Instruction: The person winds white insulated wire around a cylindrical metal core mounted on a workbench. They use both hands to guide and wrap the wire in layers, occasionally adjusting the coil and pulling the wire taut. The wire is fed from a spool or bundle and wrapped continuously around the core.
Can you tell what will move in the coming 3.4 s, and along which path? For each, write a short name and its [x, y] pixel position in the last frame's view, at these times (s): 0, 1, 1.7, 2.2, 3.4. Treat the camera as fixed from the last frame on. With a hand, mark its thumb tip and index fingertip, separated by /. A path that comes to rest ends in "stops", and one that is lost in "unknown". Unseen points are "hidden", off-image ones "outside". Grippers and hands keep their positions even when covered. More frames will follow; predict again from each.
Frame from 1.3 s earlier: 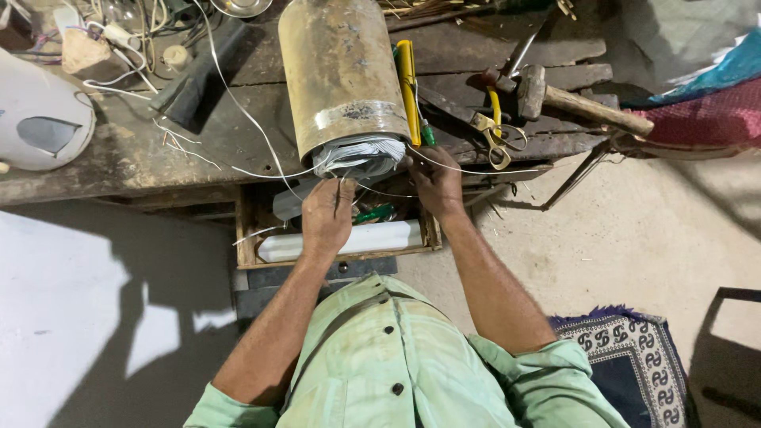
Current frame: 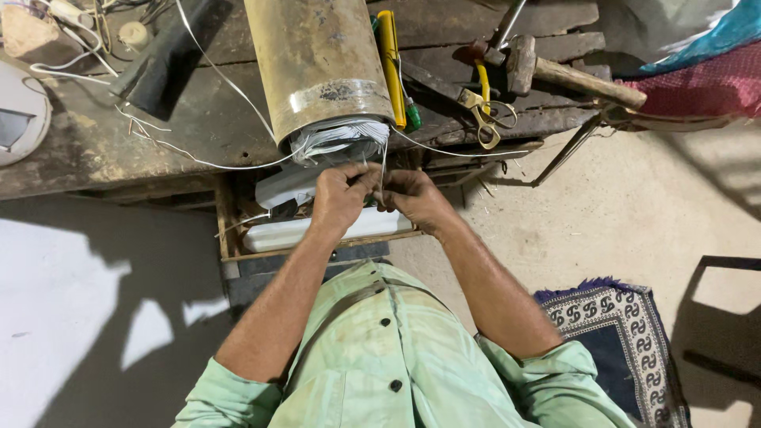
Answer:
white insulated wire: [383, 178] [429, 168] [402, 144] [402, 145] [405, 157]
left hand: [379, 174]/[382, 170] [358, 194]/[363, 180] [404, 188]/[400, 184] [417, 174]/[410, 182] [396, 148]/[409, 171]
right hand: [374, 194]/[374, 189] [448, 162]/[440, 168] [411, 138]/[407, 138] [391, 139]/[412, 140] [405, 168]/[402, 160]

